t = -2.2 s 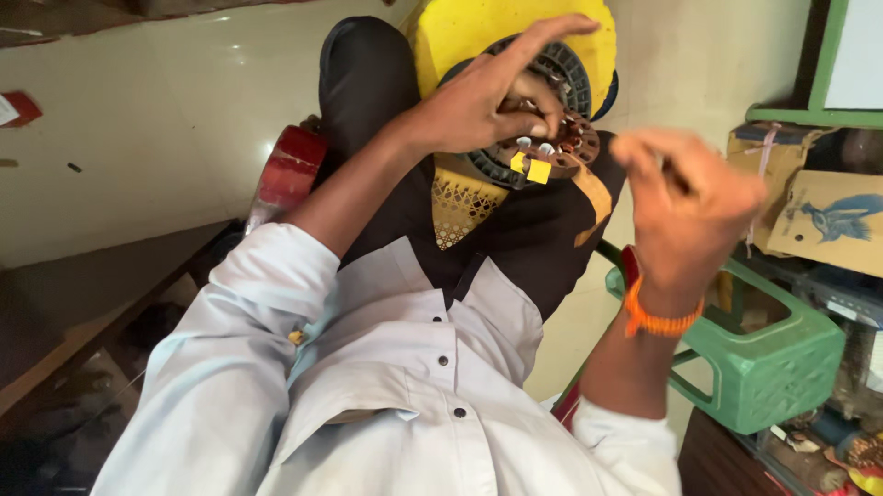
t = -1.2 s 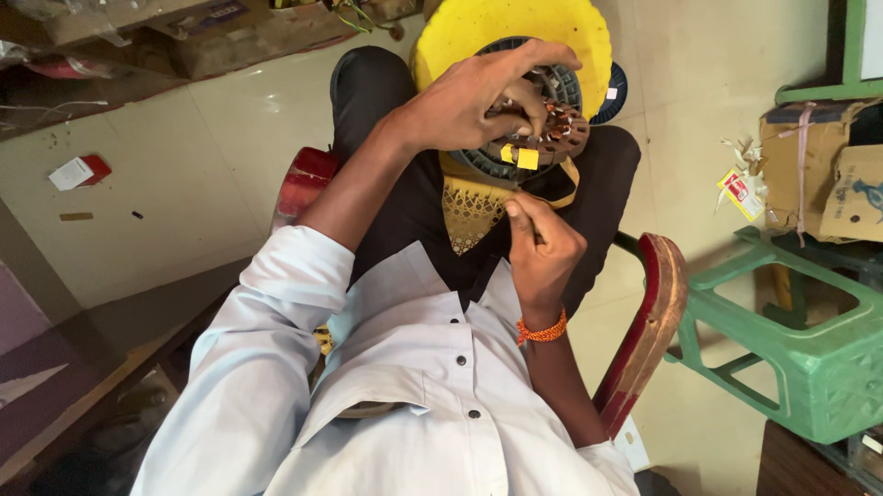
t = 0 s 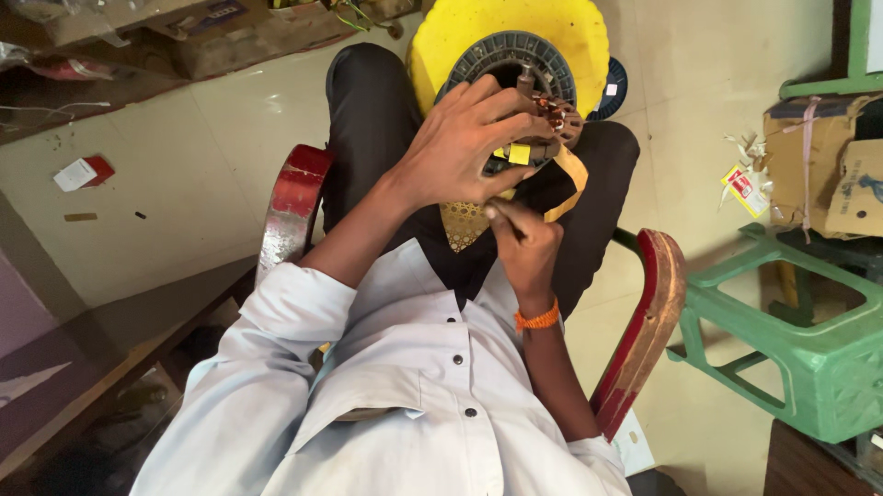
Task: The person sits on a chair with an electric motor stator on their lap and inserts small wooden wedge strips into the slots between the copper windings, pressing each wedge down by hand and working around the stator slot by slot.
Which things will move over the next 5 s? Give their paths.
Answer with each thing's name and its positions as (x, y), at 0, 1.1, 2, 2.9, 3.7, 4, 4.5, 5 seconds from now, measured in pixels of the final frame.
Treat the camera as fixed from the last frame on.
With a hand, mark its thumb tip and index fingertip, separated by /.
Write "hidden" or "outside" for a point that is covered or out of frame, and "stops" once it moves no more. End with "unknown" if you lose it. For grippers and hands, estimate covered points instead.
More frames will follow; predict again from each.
motor stator with copper windings: (546, 121) (525, 127) (515, 125) (515, 125) (527, 135) (522, 133) (537, 140) (526, 138)
small yellow slot insert: (519, 154) (491, 95) (426, 111) (439, 148) hidden hidden hidden hidden
left hand: (527, 176)/(543, 133) (493, 98)/(477, 29) (426, 101)/(422, 76) (448, 153)/(453, 112) (504, 155)/(519, 132) (509, 162)/(523, 136) (521, 172)/(531, 145) (511, 171)/(521, 145)
right hand: (490, 207)/(493, 196) (517, 224)/(515, 218) (534, 202)/(528, 196) (524, 202)/(521, 197) (598, 154)/(606, 150) (573, 146)/(567, 132) (618, 212)/(609, 192) (595, 207)/(592, 197)

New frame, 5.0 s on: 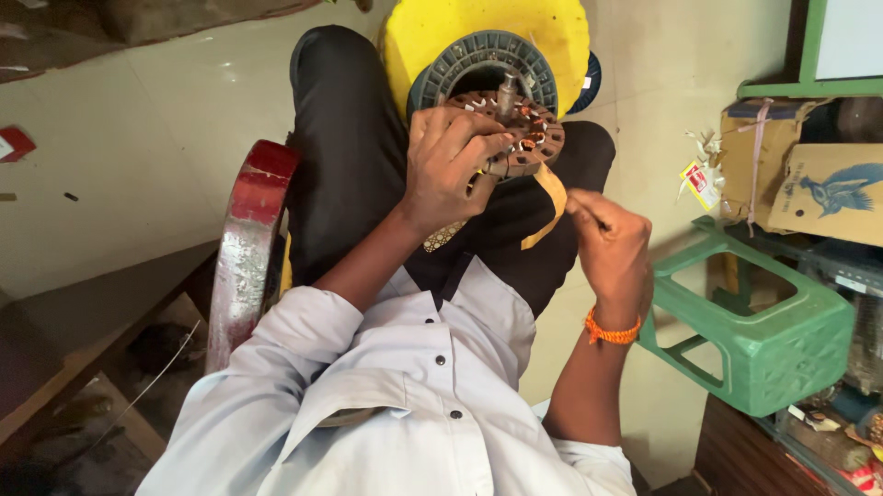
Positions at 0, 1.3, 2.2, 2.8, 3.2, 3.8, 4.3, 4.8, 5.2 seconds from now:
thin wooden wedge strip: hidden (591, 77) hidden hidden hidden hidden hidden (477, 180) (478, 179)
left hand: (494, 165)/(508, 139) (516, 159)/(520, 134) (519, 143)/(559, 42) (501, 137)/(552, 49) (499, 128)/(549, 63) (502, 183)/(532, 119) (498, 173)/(518, 137) (482, 155)/(507, 117) (478, 149)/(507, 124)
right hand: (575, 203)/(572, 193) (540, 69)/(543, 63) (553, 161)/(565, 158) (501, 187)/(505, 182) (504, 190)/(511, 186) (481, 186)/(486, 183) (505, 203)/(501, 194) (496, 190)/(493, 178) (495, 192)/(495, 179)

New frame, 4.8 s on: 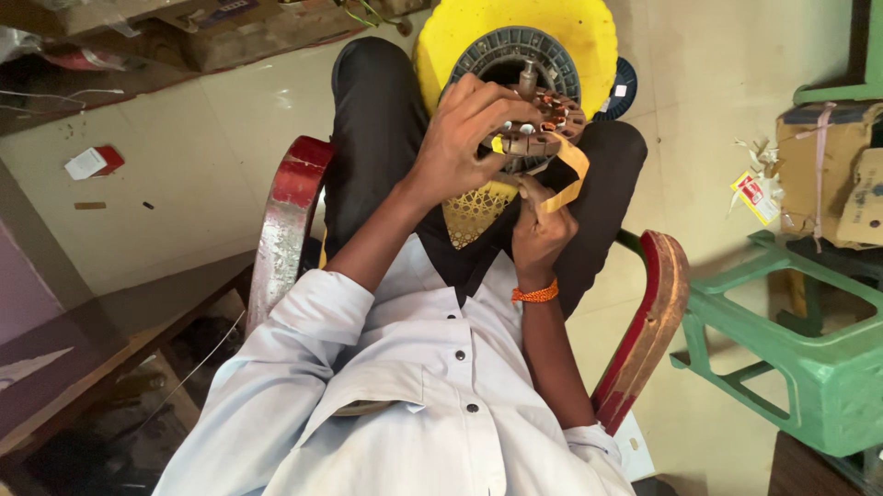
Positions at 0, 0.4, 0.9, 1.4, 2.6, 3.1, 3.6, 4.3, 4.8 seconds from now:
motor stator with copper windings: (535, 123) (542, 120) (543, 120) (555, 118) (555, 120) (556, 117) (552, 115) (567, 118) (571, 125)
long tan insulation strip: (578, 168) (578, 168) (569, 165) (555, 172) (537, 157) (524, 151) (522, 142) hidden hidden
left hand: (511, 151)/(534, 111) (507, 146)/(535, 118) (512, 145)/(536, 119) (528, 145)/(546, 115) (543, 144)/(550, 115) (542, 143)/(549, 115) (536, 144)/(544, 114) (545, 143)/(555, 113) (546, 161)/(565, 116)
right hand: (527, 189)/(523, 176) (526, 191)/(526, 178) (594, 204)/(643, 149) (567, 198)/(593, 161) (567, 168)/(589, 133) (551, 157)/(562, 115) (553, 146)/(551, 99) (559, 152)/(574, 111) (563, 157)/(579, 139)

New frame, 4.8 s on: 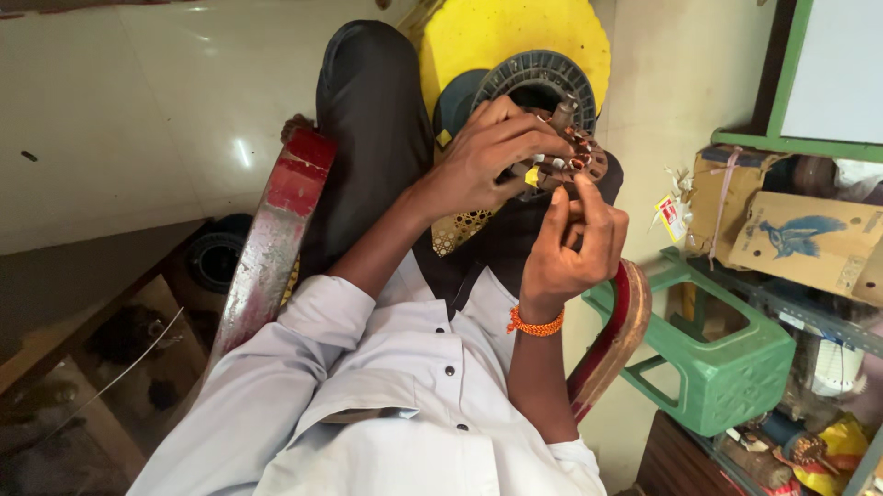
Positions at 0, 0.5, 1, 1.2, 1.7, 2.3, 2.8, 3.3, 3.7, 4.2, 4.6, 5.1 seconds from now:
motor stator with copper windings: (567, 157) (563, 162) (553, 157) (554, 155) (558, 157) (556, 156) (553, 156) (529, 147) (524, 142) (532, 145) stops
long tan insulation strip: hidden (585, 191) (570, 186) (568, 187) (562, 191) (561, 190) (573, 193) stops
left hand: (536, 185)/(566, 150) (529, 195)/(561, 150) (529, 187)/(551, 163) (524, 179)/(549, 155) (524, 179)/(548, 155) (528, 183)/(544, 157) (520, 178)/(539, 154) (488, 156)/(518, 145) (481, 155)/(517, 142) (487, 155)/(520, 146) (489, 160)/(524, 156) (499, 168)/(527, 163)
right hand: (560, 188)/(581, 177) (541, 189)/(602, 168) (543, 194)/(590, 151) (536, 194)/(593, 152) (560, 198)/(574, 192) (560, 193)/(572, 198) (613, 209)/(606, 199) (518, 184)/(534, 172) (525, 195)/(519, 193) (577, 203)/(575, 195) (579, 168)/(577, 155) (569, 164)/(572, 150)

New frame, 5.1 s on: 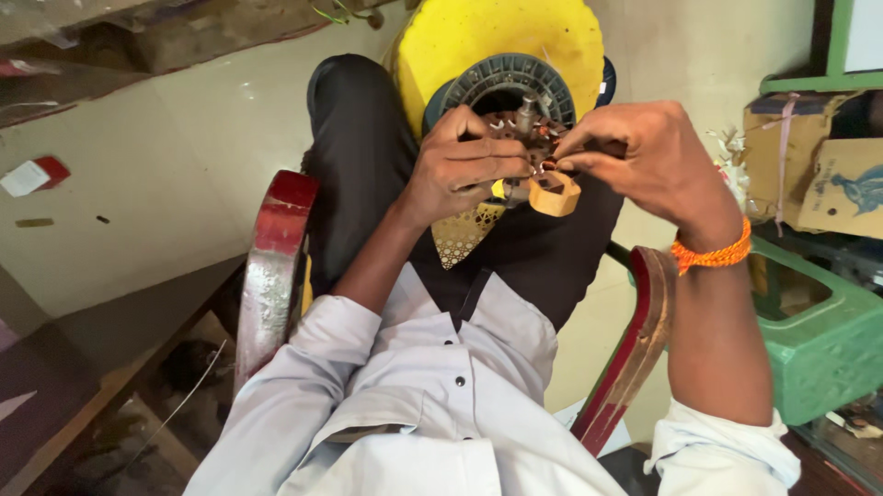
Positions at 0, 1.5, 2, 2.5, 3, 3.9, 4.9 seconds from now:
motor stator with copper windings: (528, 145) (481, 138) (493, 142) (485, 154) (521, 149) (548, 156) (558, 158)
left hand: (498, 172)/(523, 163) (459, 156)/(470, 121) (480, 163)/(489, 131) (481, 173)/(487, 151) (478, 171)/(511, 160) (528, 199)/(563, 114) (542, 189)/(559, 156)
right hand: (566, 159)/(568, 144) (545, 196)/(542, 184) (555, 173)/(555, 167) (528, 142)/(526, 128) (524, 121)/(541, 109) (526, 138)/(550, 119) (601, 224)/(610, 208)

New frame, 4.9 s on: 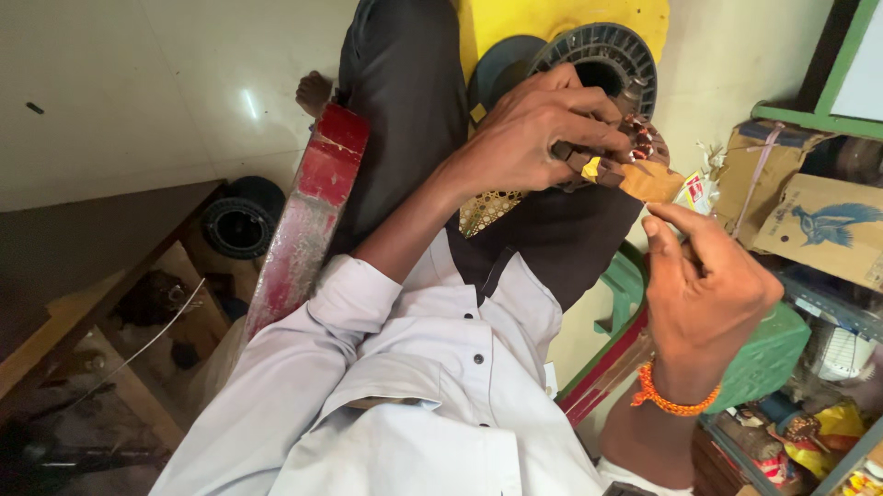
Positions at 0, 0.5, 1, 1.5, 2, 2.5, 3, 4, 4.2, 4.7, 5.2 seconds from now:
motor stator with copper windings: (621, 149) (599, 141) (563, 123) (550, 109) (552, 117) (542, 108) (537, 116) (601, 129) (605, 137) stops
left hand: (593, 176)/(625, 146) (538, 153)/(588, 136) (513, 163)/(552, 113) (504, 146)/(548, 125) (517, 147)/(550, 88) (505, 133)/(526, 114) (505, 133)/(528, 120) (602, 126)/(635, 14) (603, 139)/(646, 30) (594, 124)/(640, 3) (589, 139)/(655, 23)
right hand: (654, 223)/(668, 210) (568, 217)/(572, 209) (570, 196)/(569, 190) (552, 187)/(550, 183) (550, 189)/(553, 184) (585, 169)/(593, 166) (591, 116)/(592, 112) (654, 108)/(667, 104) (665, 162)/(683, 155) (731, 215)/(720, 219) (542, 295)/(541, 286)

